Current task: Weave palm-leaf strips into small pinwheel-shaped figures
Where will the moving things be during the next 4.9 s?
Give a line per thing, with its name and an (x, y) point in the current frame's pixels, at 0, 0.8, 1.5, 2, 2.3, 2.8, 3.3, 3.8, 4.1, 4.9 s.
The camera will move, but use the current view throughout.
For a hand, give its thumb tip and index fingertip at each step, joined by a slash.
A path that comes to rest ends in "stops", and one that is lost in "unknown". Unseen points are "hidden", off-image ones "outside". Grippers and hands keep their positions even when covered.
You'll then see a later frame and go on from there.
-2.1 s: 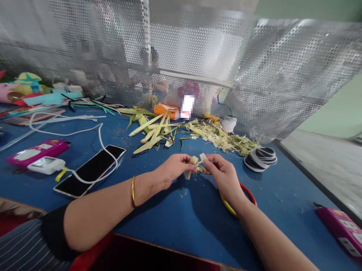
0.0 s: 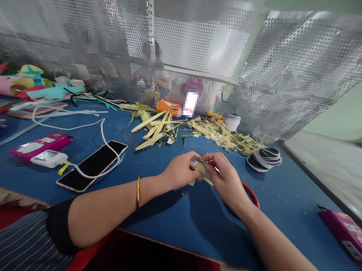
pale woven palm-leaf pinwheel: (200, 170) (210, 190) (202, 168) (197, 159) (194, 154) (196, 155) (193, 158) (197, 158) (196, 156) (203, 170)
left hand: (201, 178)/(202, 164) (208, 198)/(207, 201) (208, 175)/(207, 177) (206, 163)/(203, 165) (205, 160)/(201, 162) (202, 159)/(199, 155) (200, 161)/(200, 157) (206, 162)/(201, 163) (202, 158)/(198, 161) (209, 173)/(202, 178)
right hand: (207, 163)/(202, 163) (208, 156)/(211, 167) (210, 154)/(209, 160) (218, 152)/(219, 158) (193, 164)/(195, 178) (196, 171)/(202, 184) (211, 156)/(211, 158) (202, 164)/(205, 174) (207, 164)/(211, 172) (208, 156)/(212, 167)

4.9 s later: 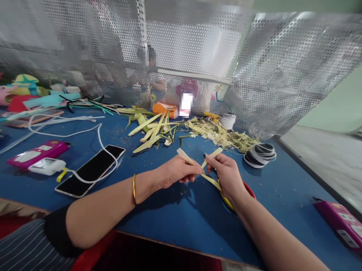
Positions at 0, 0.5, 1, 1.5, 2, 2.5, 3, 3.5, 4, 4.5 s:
pale woven palm-leaf pinwheel: (200, 169) (200, 179) (205, 185) (199, 168) (195, 156) (194, 155) (193, 157) (196, 164) (194, 153) (191, 159)
left hand: (206, 171)/(198, 177) (210, 180)/(196, 188) (212, 185)/(210, 194) (204, 164)/(204, 173) (200, 160)/(201, 160) (201, 159)/(195, 154) (200, 159)/(199, 155) (207, 164)/(201, 170) (199, 145)/(197, 155) (194, 158)/(195, 157)
right hand: (204, 155)/(208, 166) (196, 166)/(198, 171) (202, 159)/(207, 167) (207, 153)/(205, 159) (213, 152)/(213, 159) (193, 164)/(199, 178) (200, 155)/(200, 169) (205, 152)/(207, 162) (203, 152)/(200, 164) (193, 167)/(198, 180)

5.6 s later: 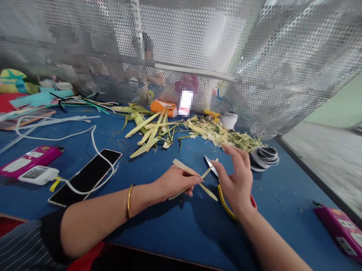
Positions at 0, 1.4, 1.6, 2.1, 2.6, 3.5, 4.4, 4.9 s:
pale woven palm-leaf pinwheel: (200, 179) (191, 163) (191, 164) (190, 162) (198, 156) (195, 161) (192, 173) (193, 179)
left hand: (204, 180)/(201, 184) (197, 164)/(196, 166) (196, 164)/(195, 164) (194, 164)/(193, 160) (194, 156)/(199, 154) (196, 158)/(197, 157) (198, 171)/(198, 175) (201, 176)/(196, 187)
right hand: (211, 162)/(213, 151) (203, 166)/(203, 174) (208, 162)/(207, 160) (197, 169)/(197, 174) (204, 163)/(203, 171) (207, 166)/(203, 170) (206, 166)/(203, 167) (205, 170)/(204, 175)

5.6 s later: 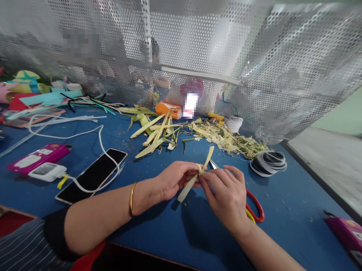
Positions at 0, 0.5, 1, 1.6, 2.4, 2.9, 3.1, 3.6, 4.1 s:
pale woven palm-leaf pinwheel: (200, 170) (198, 169) (199, 170) (201, 173) (197, 167) (196, 165) (194, 162) (201, 177) (203, 172)
left hand: (201, 169)/(208, 169) (206, 169)/(206, 168) (207, 173)/(207, 172) (207, 178)/(207, 173) (204, 170)/(200, 171) (201, 166)/(199, 168) (198, 164)/(197, 166) (205, 182)/(206, 184) (207, 178)/(204, 177)
right hand: (205, 176)/(201, 179) (205, 177)/(197, 175) (197, 186)/(187, 185) (205, 171)/(207, 178) (205, 176)/(199, 175) (215, 173)/(205, 168) (213, 172)/(203, 167) (208, 171)/(205, 176) (207, 169)/(208, 172)

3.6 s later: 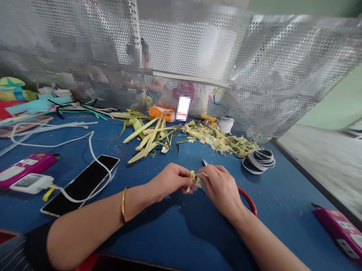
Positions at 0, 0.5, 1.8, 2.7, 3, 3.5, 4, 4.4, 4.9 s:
pale woven palm-leaf pinwheel: (194, 179) (196, 173) (196, 173) (196, 181) (200, 194) (202, 194) (200, 181) (191, 169) (193, 171)
left hand: (198, 184)/(199, 185) (200, 179)/(198, 179) (197, 179)/(199, 178) (196, 185)/(193, 193) (197, 197)/(196, 204) (205, 201)/(201, 206) (203, 189)/(199, 194) (200, 174)/(195, 178) (201, 178)/(197, 180)
right hand: (201, 173)/(198, 177) (200, 171)/(202, 173) (199, 174)/(200, 180) (196, 177)/(194, 180) (200, 175)/(201, 182) (203, 168)/(203, 174) (199, 169)/(204, 180) (194, 184)/(188, 184) (191, 187)/(186, 185)

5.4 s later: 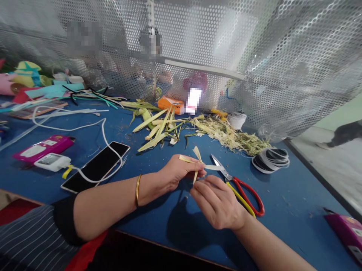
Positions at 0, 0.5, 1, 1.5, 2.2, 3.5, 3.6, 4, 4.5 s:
pale woven palm-leaf pinwheel: (200, 164) (200, 163) (202, 165) (204, 174) (207, 174) (200, 163) (200, 164) (200, 160) (201, 164)
left hand: (210, 166)/(204, 168) (207, 160)/(203, 166) (210, 168)/(204, 172) (214, 172)/(206, 182) (214, 174)/(206, 182) (206, 161)/(205, 168) (206, 165)/(204, 170) (207, 165)/(204, 165) (206, 170)/(209, 166)
right hand: (196, 196)/(189, 197) (211, 164)/(209, 164) (203, 172)/(208, 182) (208, 163)/(210, 172) (211, 162)/(213, 170) (205, 167)/(208, 178) (203, 168)/(208, 180) (199, 178)/(194, 175) (203, 184)/(192, 187)

